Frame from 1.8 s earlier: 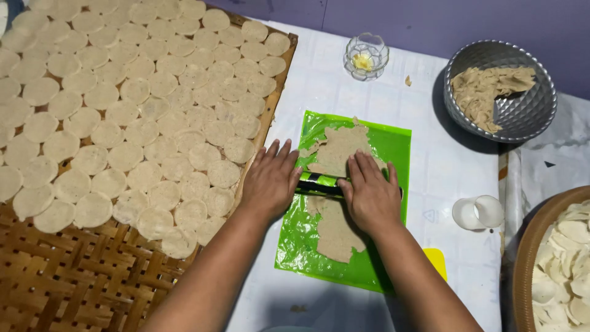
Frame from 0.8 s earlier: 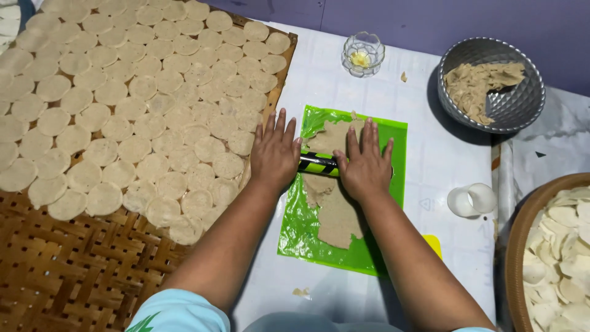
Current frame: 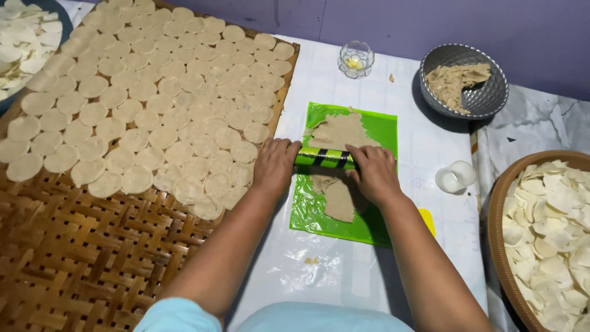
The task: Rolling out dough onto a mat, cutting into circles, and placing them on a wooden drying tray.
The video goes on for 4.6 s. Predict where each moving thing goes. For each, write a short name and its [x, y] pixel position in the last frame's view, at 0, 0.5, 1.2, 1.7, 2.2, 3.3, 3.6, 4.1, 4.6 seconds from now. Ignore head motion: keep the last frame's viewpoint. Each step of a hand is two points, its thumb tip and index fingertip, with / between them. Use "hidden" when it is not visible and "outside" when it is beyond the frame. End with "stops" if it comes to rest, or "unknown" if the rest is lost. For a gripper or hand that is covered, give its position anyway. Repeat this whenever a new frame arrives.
green and black striped rolling pin: [334, 159] [327, 174] [328, 150] [329, 168] [327, 194] [328, 142] [326, 161] [325, 177] [325, 195]
left hand: [295, 171]/[298, 147] [300, 156]/[294, 145] [293, 114]/[289, 97] [301, 153]/[296, 136] [285, 200]/[294, 175] [299, 117]/[298, 98] [299, 149]/[295, 132] [287, 174]/[297, 160] [301, 178]/[297, 162]
right hand: [348, 176]/[346, 150] [337, 166]/[349, 152] [335, 113]/[345, 102] [336, 154]/[343, 140] [347, 210]/[351, 184] [343, 115]/[351, 103] [344, 149]/[351, 136] [353, 197]/[350, 171] [343, 191]/[358, 175]

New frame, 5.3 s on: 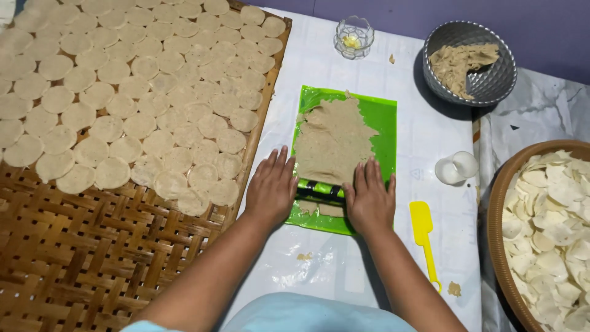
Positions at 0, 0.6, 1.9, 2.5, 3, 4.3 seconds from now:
green and black striped rolling pin: [327, 191] [322, 199] [334, 192] [326, 214] [328, 160] [329, 113]
left hand: [297, 177]/[293, 156] [290, 205]/[291, 179] [306, 169]/[299, 150] [290, 219]/[297, 194] [303, 141]/[296, 122] [298, 89]/[292, 71]
right hand: [346, 181]/[359, 163] [343, 210]/[345, 182] [350, 172]/[361, 153] [354, 228]/[357, 204] [345, 144]/[355, 132] [331, 97]/[342, 79]

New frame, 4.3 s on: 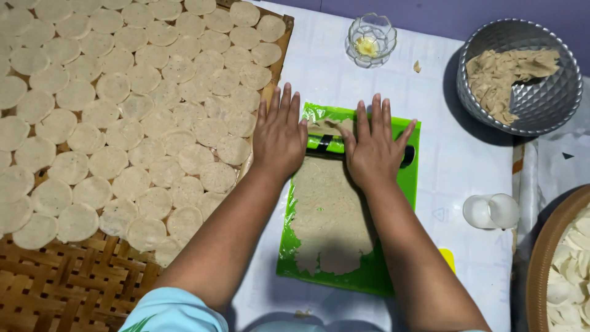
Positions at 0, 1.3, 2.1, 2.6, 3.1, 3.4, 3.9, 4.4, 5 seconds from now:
green and black striped rolling pin: [341, 148] [344, 109] [346, 127] [347, 101] [344, 198] [338, 221] [345, 255] [346, 284] [344, 292]
left hand: [305, 120]/[298, 94] [314, 58]/[300, 37] [317, 114]/[306, 91] [318, 51]/[304, 34] [313, 172]/[322, 148] [313, 176]/[314, 138] [315, 236]/[317, 197] [318, 289]/[315, 252] [284, 296]/[304, 276]
right hand: [346, 129]/[361, 103] [365, 119]/[367, 101] [355, 124]/[374, 105] [366, 111]/[371, 92] [361, 219]/[368, 190] [368, 183]/[377, 164] [369, 250]/[380, 223] [373, 301]/[384, 271] [382, 306]/[378, 280]

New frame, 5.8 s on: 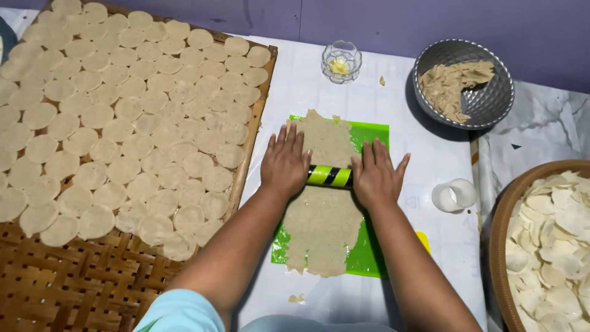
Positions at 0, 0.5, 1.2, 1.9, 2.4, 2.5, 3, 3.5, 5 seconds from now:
green and black striped rolling pin: [332, 176] [333, 189] [331, 176] [331, 170] [328, 154] [329, 145] [330, 121] [331, 175] [331, 198]
left hand: [311, 151]/[302, 133] [305, 182]/[299, 158] [307, 170]/[298, 144] [306, 150]/[298, 127] [304, 161]/[297, 136] [306, 139]/[298, 116] [304, 85]/[290, 68] [304, 143]/[297, 119] [303, 164]/[295, 142]
right hand: [354, 157]/[367, 144] [347, 188]/[359, 165] [337, 177]/[354, 154] [340, 161]/[351, 138] [333, 169]/[348, 145] [333, 148]/[350, 124] [344, 100]/[352, 106] [353, 189]/[349, 163] [341, 173]/[356, 154]

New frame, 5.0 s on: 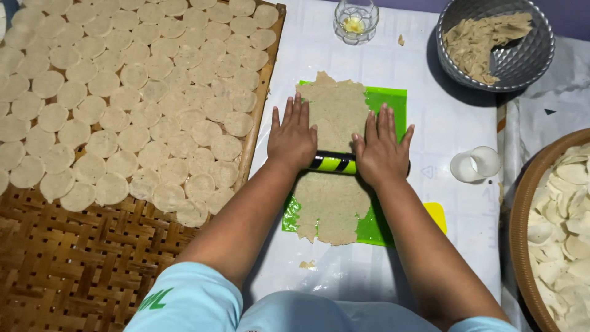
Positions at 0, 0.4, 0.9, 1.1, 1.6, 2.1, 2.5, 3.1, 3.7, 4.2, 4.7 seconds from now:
green and black striped rolling pin: [343, 163] [342, 158] [344, 169] [343, 158] [345, 181] [341, 202] [341, 209] [343, 208] [340, 227] [341, 231] [345, 224]
left hand: [315, 128]/[306, 105] [313, 122]/[304, 100] [316, 135]/[308, 113] [316, 117]/[306, 95] [318, 141]/[306, 117] [315, 184]/[308, 160] [314, 197]/[309, 169] [320, 200]/[315, 174] [311, 207]/[308, 179] [313, 221]/[308, 191] [320, 217]/[311, 187]
right hand: [354, 137]/[370, 117] [352, 130]/[367, 109] [353, 145]/[368, 124] [352, 123]/[369, 102] [368, 146]/[382, 126] [361, 192]/[376, 170] [359, 204]/[376, 178] [358, 208]/[375, 182] [363, 217]/[379, 191] [360, 232]/[380, 204] [364, 225]/[383, 198]

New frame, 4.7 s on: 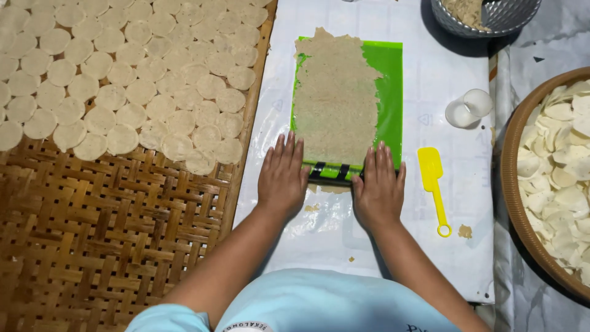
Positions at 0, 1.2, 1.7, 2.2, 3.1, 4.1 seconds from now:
green and black striped rolling pin: [335, 173] [292, 168] [260, 155] [261, 151] [263, 166] [263, 166]
yellow plastic spatula: [434, 188] [432, 196] [376, 190] [365, 186] [377, 214] [376, 227]
small strip of trimmed dough: hidden hidden [327, 187] [327, 187] [333, 186] [307, 197]
left hand: [310, 164]/[301, 138] [276, 207]/[259, 186] [256, 192]/[241, 169] [257, 198]/[265, 182] [291, 204]/[294, 193] [299, 204]/[301, 192]
right hand: [353, 172]/[370, 146] [434, 210]/[440, 189] [382, 189]/[376, 184] [370, 185]/[364, 184] [373, 211]/[383, 213] [380, 229]/[381, 222]

